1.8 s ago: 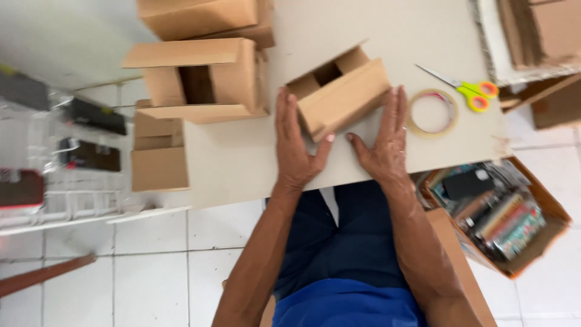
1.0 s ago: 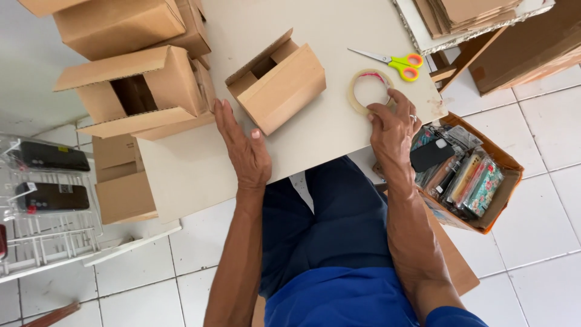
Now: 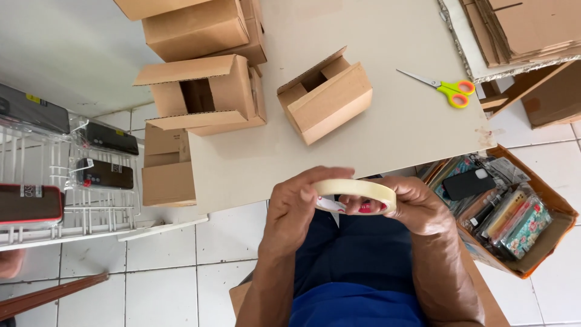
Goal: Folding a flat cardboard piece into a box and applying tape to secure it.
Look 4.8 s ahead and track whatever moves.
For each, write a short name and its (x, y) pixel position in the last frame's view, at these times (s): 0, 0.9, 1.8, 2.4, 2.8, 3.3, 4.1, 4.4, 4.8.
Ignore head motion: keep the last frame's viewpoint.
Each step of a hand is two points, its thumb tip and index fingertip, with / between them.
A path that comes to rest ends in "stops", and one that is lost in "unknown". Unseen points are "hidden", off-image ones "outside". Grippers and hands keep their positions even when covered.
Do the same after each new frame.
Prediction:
roll of clear tape: (352, 195) (342, 169) (331, 202) (329, 202) (333, 199) (333, 200) (326, 199) (320, 193) (333, 184)
left hand: (311, 189)/(351, 170) (366, 207)/(358, 187) (310, 178)/(335, 187) (308, 174)/(330, 180) (314, 171)/(333, 177) (310, 171)/(330, 178) (304, 170)/(322, 176) (300, 160)/(318, 171) (318, 145)/(333, 158)
right hand: (382, 208)/(372, 211) (370, 194)/(373, 179) (335, 214)/(341, 198) (335, 206)/(341, 198) (337, 196)/(358, 204) (333, 194)/(348, 195) (325, 189)/(346, 201) (322, 200)/(323, 170) (350, 166)/(345, 164)

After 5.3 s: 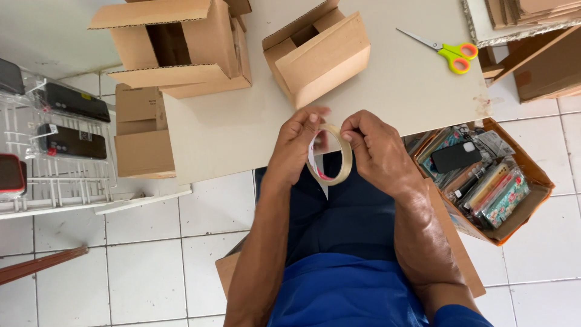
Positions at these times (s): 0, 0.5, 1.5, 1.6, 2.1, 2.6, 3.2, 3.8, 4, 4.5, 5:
roll of clear tape: (330, 155) (337, 154) (341, 163) (342, 163) (335, 157) (330, 154) (339, 150) (329, 162) (323, 142) (326, 135) (334, 142)
scissors with yellow-green and orange handles: (443, 50) (443, 50) (443, 50) (443, 50) (443, 50) (444, 49) (441, 50) (433, 72) (430, 81) (387, 131) (393, 134)
left hand: (315, 113)/(328, 109) (364, 175)/(353, 122) (360, 161)/(362, 134) (361, 159)/(362, 133) (345, 147)/(346, 129) (338, 142)/(342, 125) (352, 146)/(350, 126) (344, 169)/(339, 130) (337, 143)/(332, 112) (339, 135)/(334, 107) (346, 144)/(344, 114)
right hand: (345, 132)/(343, 134) (350, 128)/(351, 130) (358, 126)/(358, 130) (358, 123)/(356, 127) (411, 86)/(416, 63) (457, 70)/(457, 59) (441, 69)/(445, 67) (447, 93)/(444, 85) (426, 103)/(419, 91) (405, 148)/(388, 131) (417, 149)/(396, 131)

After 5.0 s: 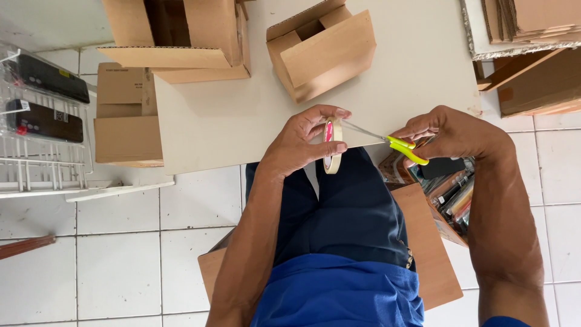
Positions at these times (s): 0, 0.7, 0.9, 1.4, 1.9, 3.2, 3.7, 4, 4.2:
roll of clear tape: (332, 145) (333, 157) (333, 158) (336, 157) (337, 159) (337, 165) (340, 168) (342, 166) (346, 162)
scissors with yellow-green and orange handles: (389, 141) (385, 142) (404, 127) (401, 105) stops
left hand: (345, 149)/(345, 118) (345, 159)/(349, 125) (344, 159)/(347, 121) (349, 161)/(349, 114) (354, 166)/(350, 106) (352, 172)/(351, 117) (354, 177)/(355, 121) (356, 174)/(354, 111) (360, 169)/(350, 108)
right hand: (411, 158)/(392, 138) (404, 152)/(387, 142) (424, 141)/(419, 119) (427, 115)/(413, 117) (346, 136)/(341, 135) (367, 111)/(359, 109) (355, 112)/(352, 114) (402, 103)/(389, 120) (397, 135)/(402, 101)

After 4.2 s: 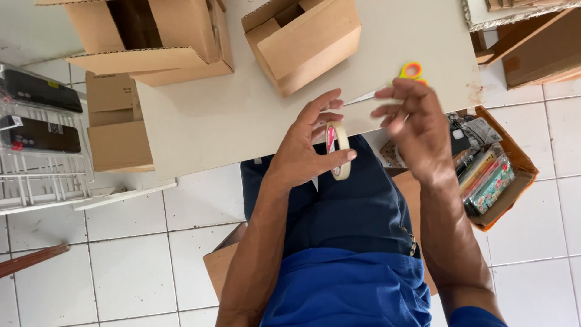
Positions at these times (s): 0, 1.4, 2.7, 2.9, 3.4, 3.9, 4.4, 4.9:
small brown cardboard box: (303, 40) (308, 42) (299, 62) (299, 62) (310, 87) (308, 87) (306, 81) (302, 82)
roll of clear tape: (338, 152) (406, 24) stops
left hand: (353, 158)/(338, 94) (314, 60)/(297, 44) (333, 75)/(320, 45) (335, 75)/(320, 47) (330, 95)/(322, 52) (337, 96)/(319, 47) (322, 91)/(305, 53) (311, 84)/(307, 56)
right hand: (388, 119)/(392, 82) (345, 48)/(360, 19) (355, 34)/(349, 39) (339, 56)/(349, 33) (346, 45)/(345, 34) (342, 39)/(340, 25) (333, 30)/(334, 16) (321, 24)/(318, 34)

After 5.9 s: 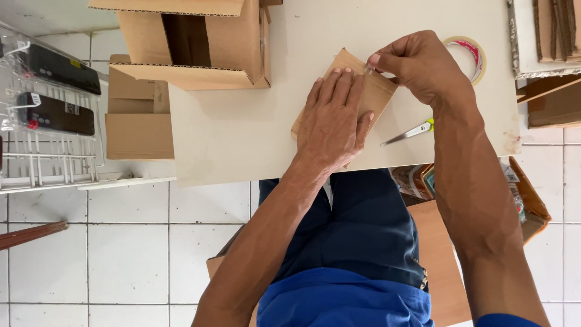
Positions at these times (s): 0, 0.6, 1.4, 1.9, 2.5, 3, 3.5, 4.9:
small brown cardboard box: (344, 107) (343, 108) (342, 107) (341, 107) (341, 109) (342, 110) (344, 110) (338, 84)
left hand: (371, 113)/(361, 75) (370, 114)/(370, 67) (369, 114)/(365, 73) (369, 114)/(365, 73) (369, 115)/(365, 74) (371, 115)/(366, 74) (371, 110)/(351, 69) (366, 124)/(362, 101)
right hand: (369, 60)/(370, 67) (372, 61)/(371, 71) (371, 64)/(369, 71) (370, 63)/(370, 70) (375, 65)/(369, 74) (378, 62)/(387, 93) (385, 99)/(414, 73) (393, 84)/(371, 74)

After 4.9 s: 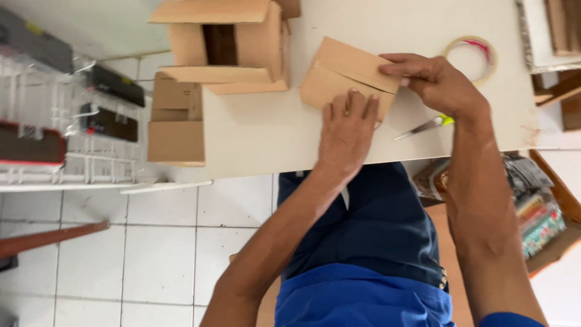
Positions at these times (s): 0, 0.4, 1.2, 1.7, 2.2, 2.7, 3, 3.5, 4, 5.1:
roll of clear tape: (469, 60) (469, 60) (455, 57) (440, 91) (443, 96) (468, 87) (462, 84) (449, 95) (439, 89) (442, 85)
left hand: (378, 118)/(373, 96) (388, 111)/(388, 85) (407, 102)/(395, 84) (402, 85)/(392, 84) (398, 81)/(397, 75) (389, 77)/(399, 70) (401, 74)/(404, 68) (413, 85)/(412, 76) (417, 94)/(414, 83) (413, 94)/(410, 78)
right hand: (402, 80)/(381, 72) (436, 67)/(427, 40) (465, 77)/(458, 79) (463, 116)/(450, 112) (462, 124)/(455, 119) (483, 118)/(484, 109) (484, 110)/(482, 101) (450, 116)/(450, 100) (421, 111)/(415, 111) (459, 101)/(481, 88)

